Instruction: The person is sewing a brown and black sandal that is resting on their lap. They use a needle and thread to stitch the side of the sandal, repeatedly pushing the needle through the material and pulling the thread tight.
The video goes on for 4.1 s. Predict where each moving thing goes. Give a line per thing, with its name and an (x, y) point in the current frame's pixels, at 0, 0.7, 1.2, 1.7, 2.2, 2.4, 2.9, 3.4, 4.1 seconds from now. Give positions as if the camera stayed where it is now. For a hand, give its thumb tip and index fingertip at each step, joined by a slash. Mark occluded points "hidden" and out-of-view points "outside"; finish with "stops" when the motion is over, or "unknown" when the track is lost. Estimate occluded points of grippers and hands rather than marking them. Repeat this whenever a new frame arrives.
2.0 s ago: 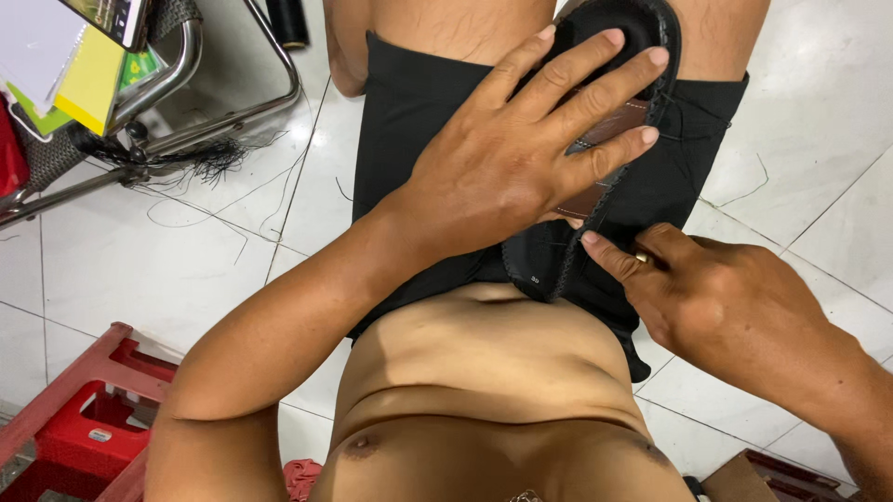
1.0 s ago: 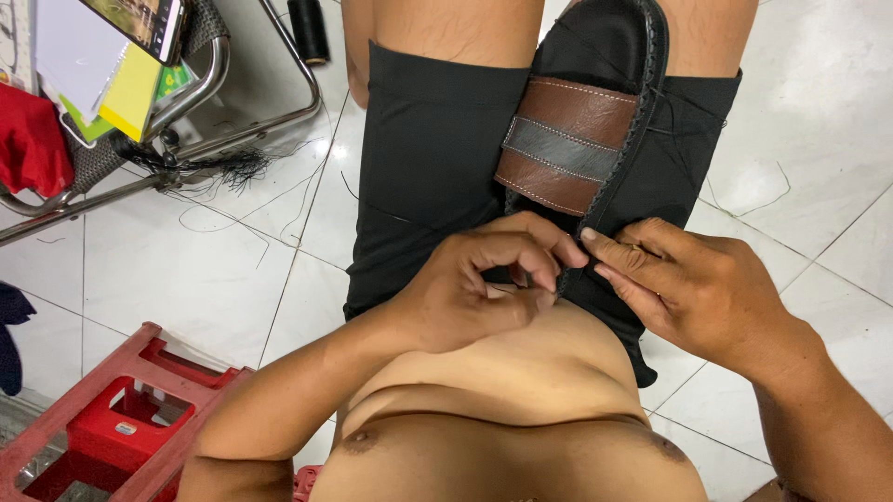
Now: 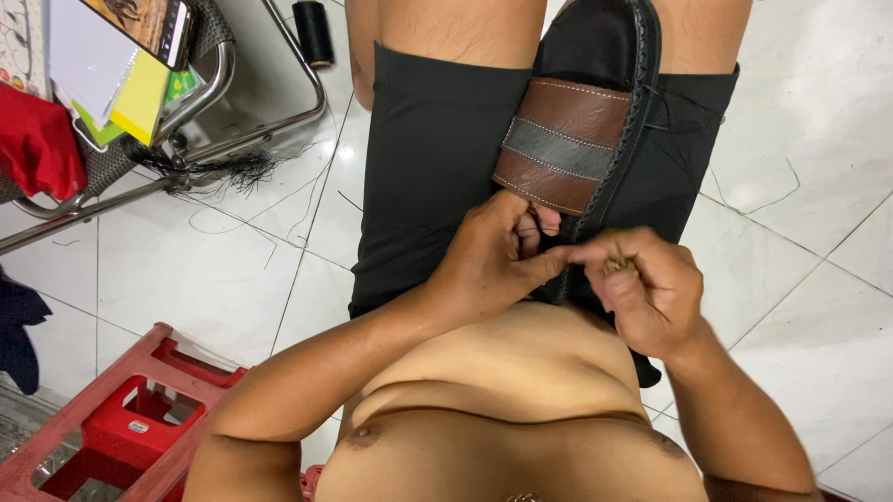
brown and black sandal: (572, 148) (573, 148) (574, 150) (573, 154) (578, 151) (573, 150) (572, 152) (574, 148) (589, 140)
brass-handled needle awl: (619, 266) (655, 285) (613, 290) (889, 242) (742, 284) (642, 284) (642, 266) (642, 259) (653, 246)
black sewing thread: (547, 230) (535, 273) (559, 292) (676, 246) (475, 196) (599, 254) (575, 251) (435, 199) (393, 157)
left hand: (564, 256)/(548, 227) (479, 286)/(480, 257) (547, 296)/(559, 289) (554, 237)/(542, 251) (526, 270)/(536, 235) (544, 290)/(525, 294) (567, 250)/(531, 232) (354, 167)/(359, 167) (610, 140)/(635, 116)
right hand: (616, 268)/(581, 254) (599, 267)/(611, 262) (559, 283)/(575, 284) (838, 224)/(866, 211) (700, 237)/(718, 217) (604, 261)/(606, 256) (596, 263)/(589, 254) (636, 277)/(607, 233) (655, 266)/(606, 232)

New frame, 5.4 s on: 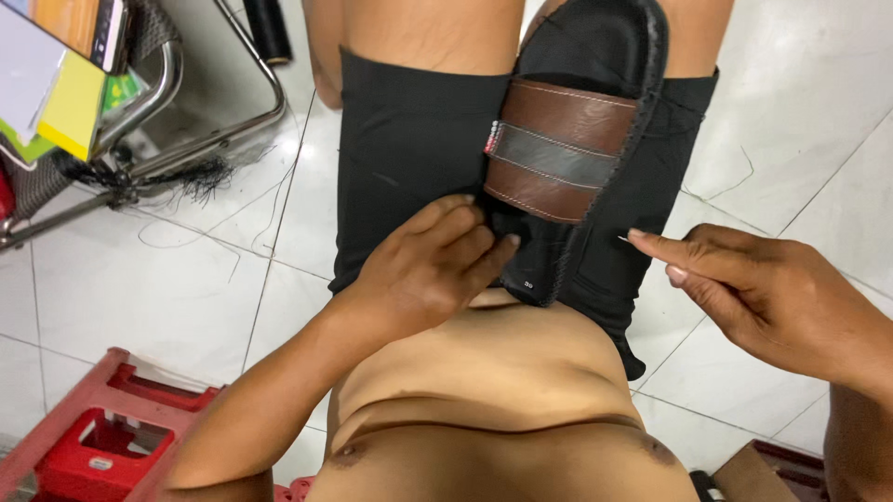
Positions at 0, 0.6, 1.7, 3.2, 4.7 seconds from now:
brown and black sandal: (573, 153) (561, 149) (564, 137) (570, 151) (575, 153)
brass-handled needle awl: (670, 254) (634, 247) (621, 232) (637, 244) (670, 265)
black sewing thread: (433, 195) (491, 235) hidden (552, 242) (597, 252)
left hand: (499, 242)/(511, 236) (441, 222)/(429, 147) (604, 132)/(610, 140) (549, 256)/(539, 236) (536, 252)/(529, 233)
right hand: (683, 281)/(637, 232) (648, 261)/(596, 227) (602, 247)/(581, 229) (636, 266)/(590, 230) (621, 265)/(628, 266)

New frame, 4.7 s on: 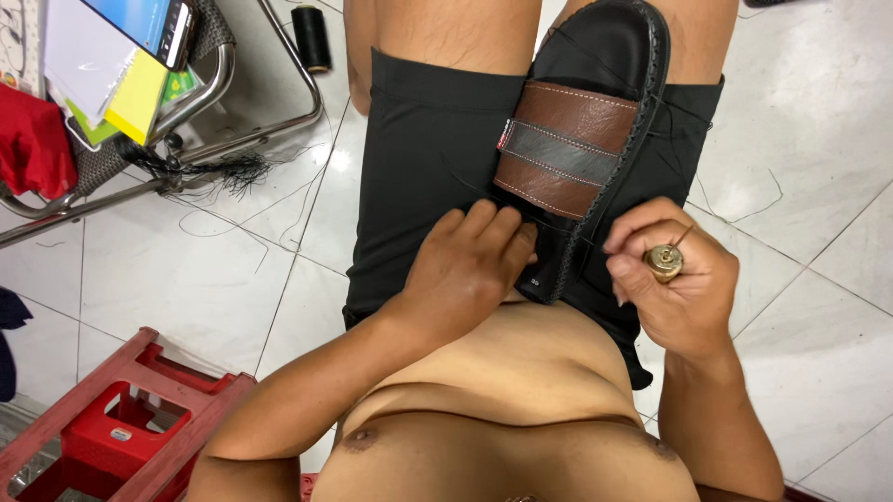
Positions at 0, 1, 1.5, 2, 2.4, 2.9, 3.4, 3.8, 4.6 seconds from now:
brown and black sandal: (578, 152) (573, 150) (577, 149) (571, 150) (575, 145) (566, 152) (558, 159) (562, 160) (566, 151)
brass-handled needle awl: (663, 261) (666, 260) (630, 280) (788, 206) (729, 282) (646, 280) (628, 275) (637, 298) (638, 262)
black sewing thread: (593, 245) (599, 241) (562, 256) (695, 162) (473, 193) (589, 246) (565, 246) (574, 273) (491, 206)
left hand: (535, 244)/(530, 225) (560, 265)/(542, 265) (554, 251)/(566, 236) (482, 211)/(458, 235) (538, 267)/(552, 237) (554, 245)/(551, 221) (547, 232)/(514, 256) (556, 264)/(542, 250) (315, 166)/(295, 136)
right hand: (615, 257)/(623, 261) (610, 260)/(614, 251) (567, 270)/(576, 258) (736, 193)/(760, 187) (687, 229)/(700, 222) (600, 273)/(594, 254) (576, 274)/(566, 256) (582, 305)/(572, 284) (626, 275)/(609, 234)

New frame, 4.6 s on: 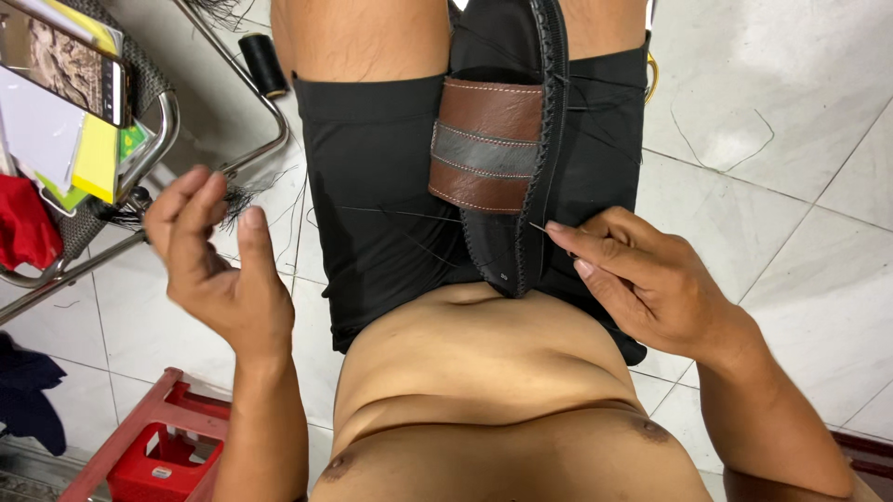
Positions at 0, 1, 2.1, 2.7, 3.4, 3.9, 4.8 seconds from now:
brown and black sandal: (502, 146) (530, 139) (539, 131) (508, 139) (521, 136) (527, 135) (529, 136)
brass-handled needle awl: (593, 248) (596, 228) (595, 219) (589, 219) (592, 224) (591, 223) (589, 239)
black sewing thread: (391, 213) (391, 213) (391, 213) (391, 213) (489, 238) (496, 222) (538, 223)
left hand: (246, 206)/(221, 181) (526, 268)/(513, 198) (520, 270)/(521, 205) (479, 304)/(492, 272) (503, 257)/(508, 251) (516, 236)/(500, 215) (528, 251)/(496, 217)
right hand: (585, 263)/(559, 224) (602, 251)/(555, 217) (586, 235)/(551, 221) (571, 245)/(552, 210) (571, 237)/(546, 211) (574, 235)/(545, 216) (625, 225)/(557, 205)

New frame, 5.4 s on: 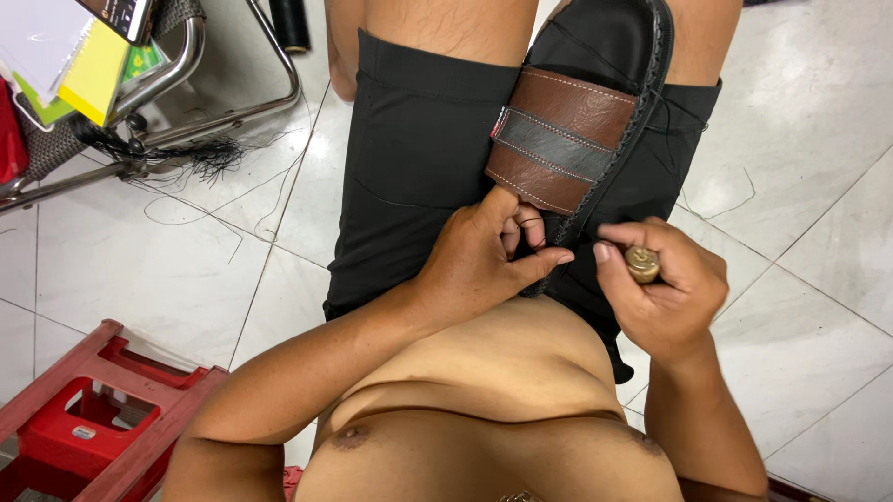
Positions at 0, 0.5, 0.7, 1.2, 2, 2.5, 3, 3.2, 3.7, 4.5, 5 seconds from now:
brass-handled needle awl: (640, 262) (676, 248) (657, 273) (625, 268) (618, 248) (659, 274) (640, 266) (626, 278) (849, 252) (797, 277) (629, 276)
black sewing thread: (533, 223) (531, 223) (532, 222) (531, 222) (532, 220) (512, 264) (535, 268) (547, 286) (654, 242) (707, 206) (569, 244)
left hand: (568, 259)/(529, 231) (567, 258)/(530, 231) (566, 259)/(528, 228) (567, 259)/(529, 227) (560, 257)/(539, 234) (491, 272)/(494, 253) (488, 287)/(496, 286) (539, 291)/(522, 310) (538, 236)/(531, 204) (466, 235)/(468, 215) (547, 274)/(568, 251)
right hand: (603, 237)/(606, 230) (641, 239)/(641, 233) (660, 274)/(652, 222) (624, 275)/(619, 223) (665, 230)/(589, 243) (594, 270)/(622, 224) (581, 252)/(597, 258) (563, 265)/(575, 263) (809, 240)/(824, 228) (769, 224)/(788, 218) (589, 262)/(585, 250)

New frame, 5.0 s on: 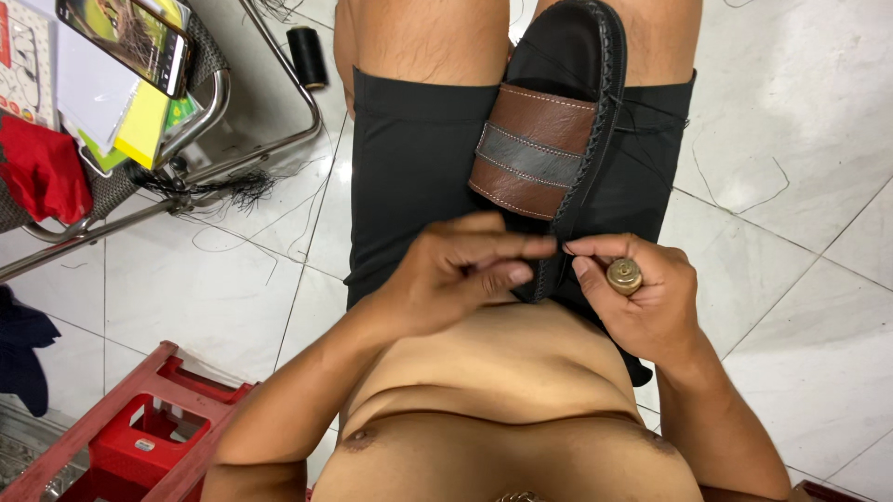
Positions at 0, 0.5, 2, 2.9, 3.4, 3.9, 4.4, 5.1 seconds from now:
brass-handled needle awl: (624, 275) (607, 262) (613, 249) (602, 243) (609, 241) (610, 243) (645, 255) (624, 290)
black sewing thread: (561, 247) (536, 248) (441, 197) (441, 197) (525, 222) (542, 228) (540, 236) (575, 251)
left hand: (529, 275)/(548, 252) (512, 198)/(513, 189) (522, 307)/(535, 244) (525, 289)/(522, 262) (494, 224)/(506, 219) (527, 237)/(531, 230) (528, 254)/(512, 226) (544, 264)/(518, 235)
right hand: (584, 263)/(578, 252) (563, 265)/(551, 247) (610, 268)/(569, 234) (588, 251)/(555, 231) (593, 257)/(570, 229) (588, 256)/(563, 231) (637, 283)/(586, 238) (591, 320)/(599, 261)

